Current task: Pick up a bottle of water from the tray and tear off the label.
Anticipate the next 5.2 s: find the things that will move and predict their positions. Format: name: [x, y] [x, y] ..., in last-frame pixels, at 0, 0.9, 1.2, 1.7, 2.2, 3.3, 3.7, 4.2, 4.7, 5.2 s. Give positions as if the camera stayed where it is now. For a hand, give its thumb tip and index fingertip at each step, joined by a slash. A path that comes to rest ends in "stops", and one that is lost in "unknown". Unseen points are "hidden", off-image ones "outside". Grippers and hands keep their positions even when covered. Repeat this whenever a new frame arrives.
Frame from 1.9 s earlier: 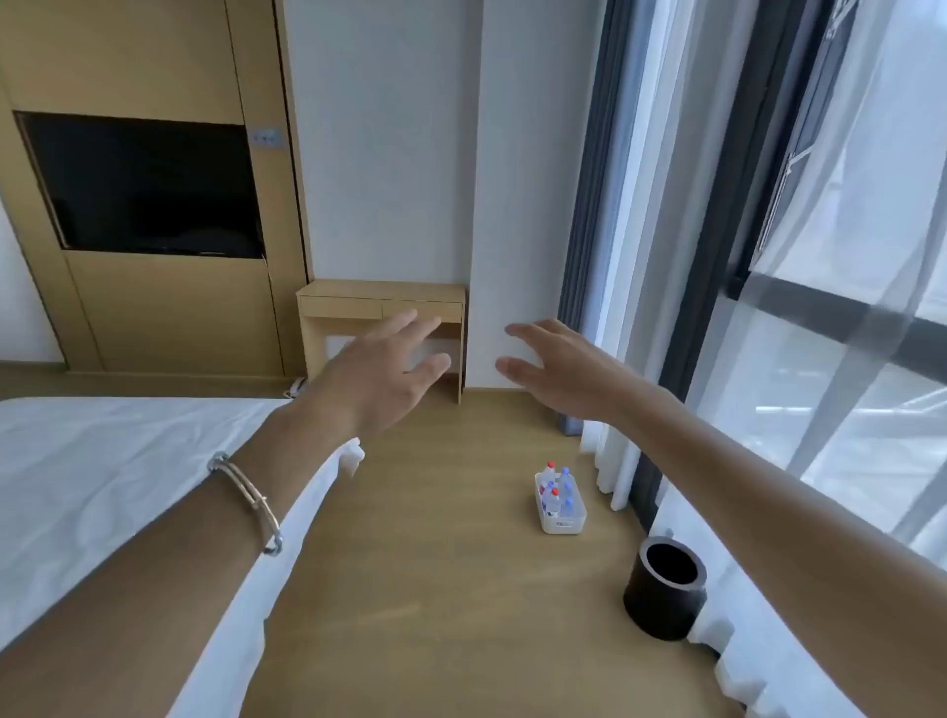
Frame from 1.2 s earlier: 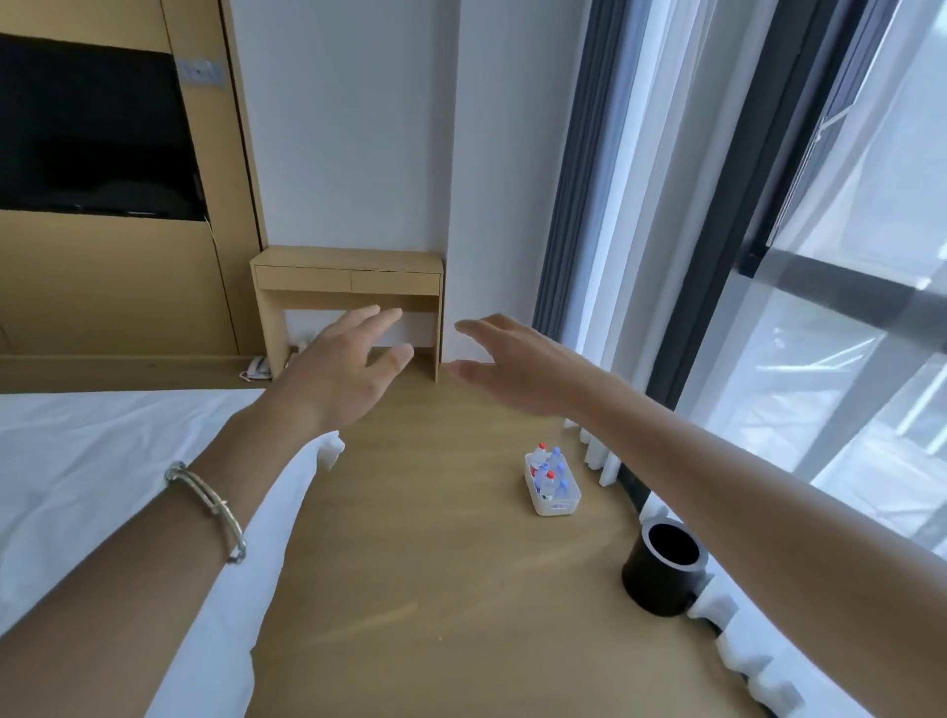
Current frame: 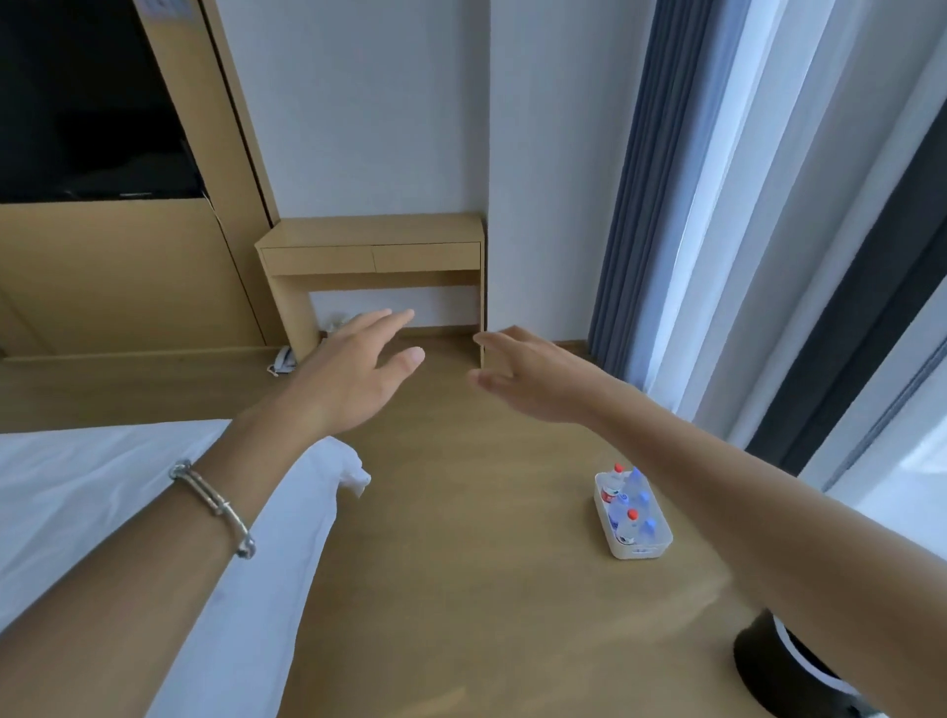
left hand: [419, 343]/[414, 302] [487, 230]/[492, 215] [538, 197]/[541, 185] [657, 225]/[666, 217] [740, 259]/[758, 259] [648, 403]/[658, 410] [631, 450]/[639, 455] [615, 468]/[636, 461] [613, 477]/[620, 474] [624, 465]/[627, 461]
right hand: [468, 366]/[475, 326] [506, 253]/[517, 240] [557, 217]/[566, 208] [682, 248]/[696, 245] [748, 283]/[771, 291] [650, 419]/[656, 429] [637, 463]/[644, 471] [628, 471]/[633, 468] [627, 466]/[628, 463] [638, 462]/[635, 470]

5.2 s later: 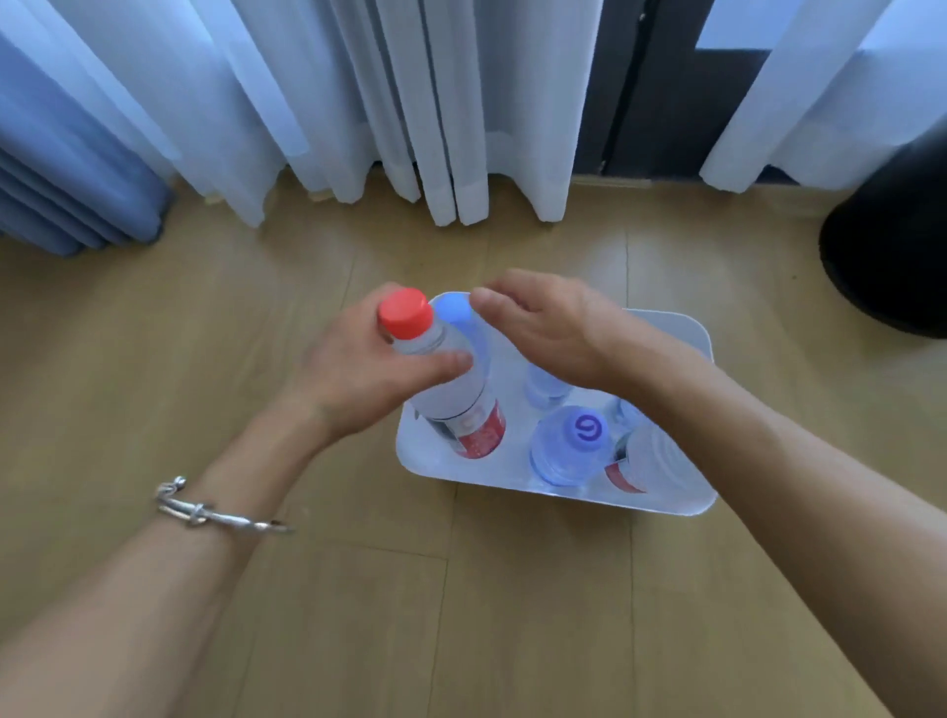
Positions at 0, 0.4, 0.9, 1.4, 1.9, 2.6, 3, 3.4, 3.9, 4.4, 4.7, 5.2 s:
red-capped water bottle: [447, 378] [477, 335] [511, 249] [478, 229] [514, 235] [497, 259] [474, 249] [489, 244] [499, 257] [507, 252] [505, 253] [536, 249]
red and white bottle label: [471, 423] [492, 389] [499, 295] [475, 252] [510, 256] [491, 298] [480, 305] [485, 307] [487, 306] [499, 303] [495, 306] [511, 287]
left hand: [477, 363]/[440, 333] [481, 158]/[430, 171] [540, 243]/[504, 196] [437, 168]/[493, 221] [483, 189]/[506, 194] [466, 198]/[471, 180] [494, 195]/[475, 198] [475, 181]/[456, 163] [446, 205]/[463, 187] [473, 208]/[442, 161] [464, 206]/[455, 170] [448, 181]/[487, 267]
right hand: [474, 287]/[479, 317] [450, 231]/[420, 275] [581, 105]/[459, 178] [513, 146]/[452, 195] [522, 180]/[481, 226] [493, 197]/[475, 230] [508, 206]/[457, 218] [495, 189]/[473, 206] [519, 200]/[475, 228] [517, 191]/[478, 230] [523, 196]/[476, 230] [583, 193]/[517, 230]

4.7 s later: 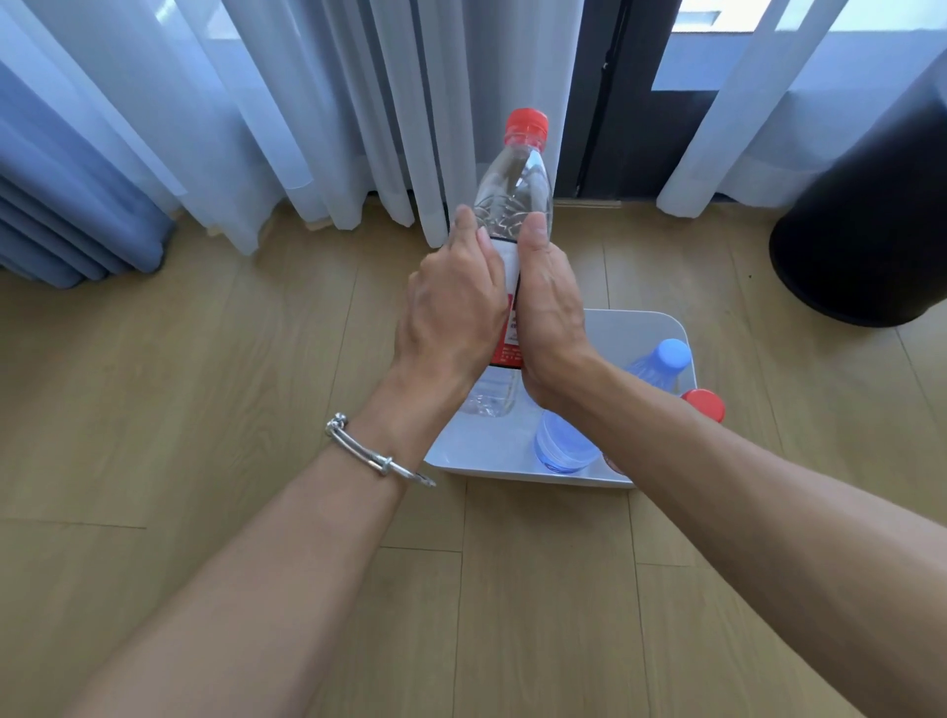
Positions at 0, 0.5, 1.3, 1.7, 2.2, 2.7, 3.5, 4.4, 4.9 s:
red-capped water bottle: [509, 261] [536, 257] [536, 224] [540, 226] [527, 218] [535, 248] [465, 269] [416, 255] [452, 308]
red and white bottle label: [506, 303] [538, 286] [534, 269] [530, 263] [497, 254] [542, 290] [477, 337] [557, 345] [608, 341]
left hand: [482, 219]/[468, 192] [468, 199]/[503, 268] [476, 222]/[485, 274] [436, 214]/[474, 224] [406, 212]/[404, 166] [456, 199]/[477, 190] [489, 205]/[500, 241] [457, 203]/[395, 212] [509, 313]/[453, 270]
right hand: [527, 211]/[485, 242] [575, 208]/[521, 239] [574, 174]/[527, 215] [593, 171]/[522, 202] [574, 164]/[511, 199] [571, 188]/[522, 235] [505, 257]/[482, 234] [587, 253]/[602, 285] [618, 256]/[643, 287]

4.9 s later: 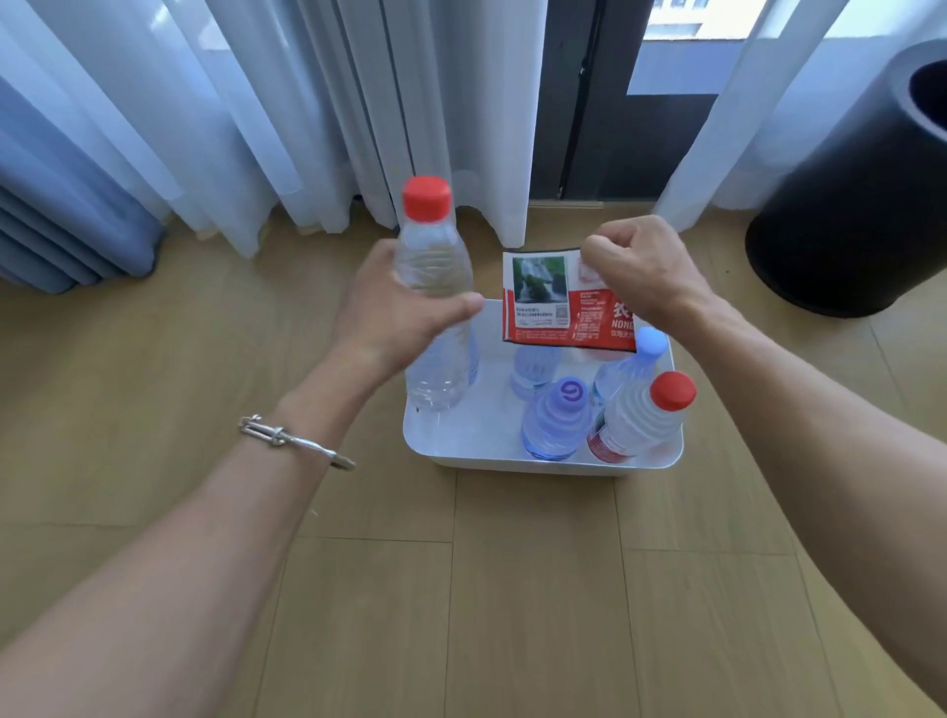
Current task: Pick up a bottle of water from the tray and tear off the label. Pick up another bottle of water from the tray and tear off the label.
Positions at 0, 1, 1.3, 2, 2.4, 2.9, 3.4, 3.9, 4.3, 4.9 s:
red-capped water bottle: [435, 296] [475, 385] [466, 397] [447, 402] stops
red and white bottle label: [564, 302] [572, 251] [607, 253] [620, 280] [615, 310] [597, 339] stops
purple-tinted water bottle: [558, 417] [558, 417] [558, 417] [558, 417] [558, 417] [558, 417] [558, 417] [558, 417] [557, 388] [548, 246]
left hand: [488, 299]/[435, 261] [484, 432]/[474, 369] [489, 437]/[478, 367] [524, 336]/[512, 348] [528, 326]/[520, 337] [515, 329]/[511, 335] [507, 324]/[502, 329] [519, 332]/[514, 333] [504, 318]/[529, 292] [599, 285]/[551, 240]
right hand: [592, 246]/[615, 273] [584, 223]/[576, 235] [632, 232]/[630, 241] [631, 312]/[633, 310] [649, 291]/[662, 294] [573, 294]/[577, 303] [530, 342]/[530, 314] [524, 389]/[569, 371] [542, 369]/[576, 366] [576, 53]/[587, 104]

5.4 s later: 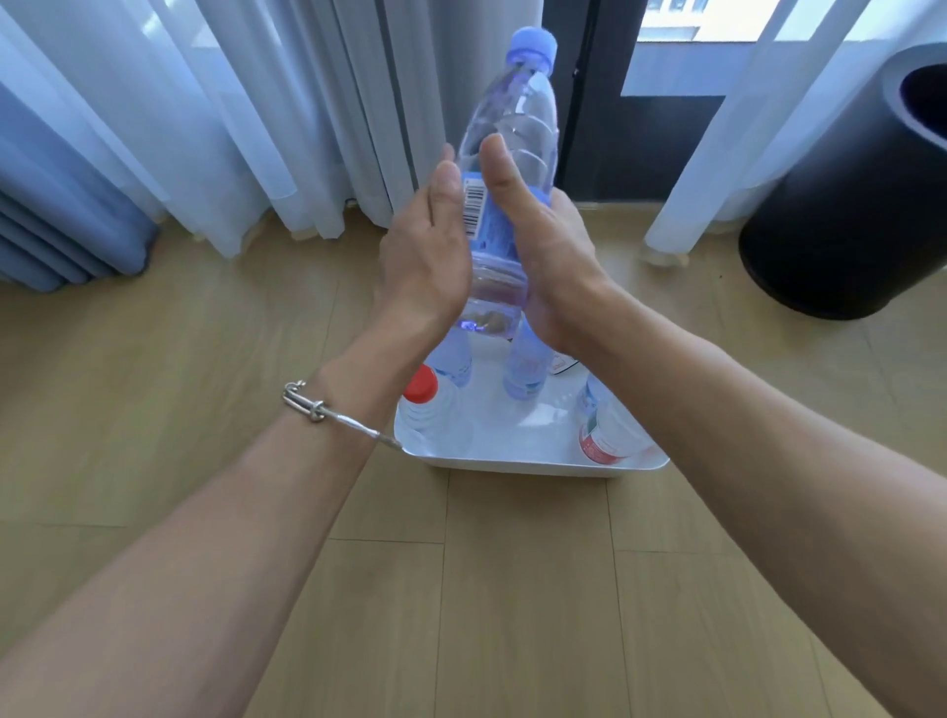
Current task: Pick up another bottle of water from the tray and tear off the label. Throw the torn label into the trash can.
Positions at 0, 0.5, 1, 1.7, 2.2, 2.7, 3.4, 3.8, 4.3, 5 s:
red and white bottle label: [562, 363] [562, 363] [562, 363] [562, 363] [562, 363] [580, 336] [557, 251] [456, 276] [352, 375] [350, 426]
purple-tinted water bottle: [503, 185] [523, 185] [468, 250] [459, 268] [504, 351] [504, 426] [514, 417] stops
blue bottle label: [490, 219] [501, 202] [471, 289] [563, 349] [566, 437] [550, 427] stops
left hand: [443, 159]/[449, 143] [398, 193]/[430, 205] [492, 149]/[470, 166] [509, 209]/[457, 179] [545, 350]/[515, 293] [526, 415]/[516, 364] [505, 252]/[492, 217] [476, 270]/[447, 231] [359, 353]/[351, 377] [378, 438]/[349, 434]
right hand: [468, 149]/[459, 188] [547, 144]/[490, 181] [440, 233]/[445, 252] [524, 336]/[544, 330] [544, 430]/[544, 392] [594, 309]/[598, 312] [577, 207]/[565, 203] [463, 231]/[457, 217] [445, 280]/[426, 274] [473, 302]/[458, 297]

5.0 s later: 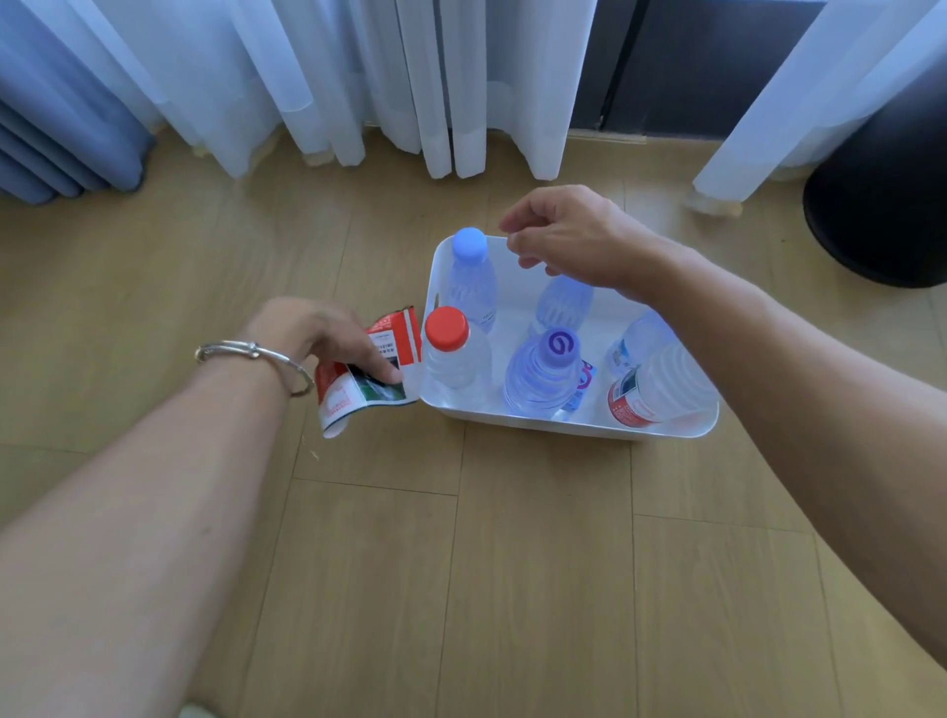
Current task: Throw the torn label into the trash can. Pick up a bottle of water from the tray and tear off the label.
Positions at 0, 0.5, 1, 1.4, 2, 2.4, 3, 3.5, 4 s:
red-capped water bottle: [456, 351] [456, 351] [456, 351] [476, 344] [487, 313] [484, 333] [469, 352] stops
red and white bottle label: [370, 370] [392, 392] [406, 387] [421, 369] [425, 372] [411, 371] [400, 378] [409, 357] [409, 357]
left hand: [396, 384]/[364, 378] [442, 388]/[395, 399] [424, 385]/[397, 378] [417, 369]/[396, 320] [426, 343]/[441, 342] [421, 359]/[425, 332] [432, 359]/[427, 342] [503, 194]/[517, 207] [531, 206]/[529, 236]
right hand: [512, 237]/[495, 230] [504, 247]/[488, 238] [498, 278]/[474, 248] [468, 336]/[464, 320] [468, 301]/[482, 287] [467, 331]/[474, 309] [423, 318]/[464, 326] [639, 330]/[680, 315] [672, 375]/[686, 341]

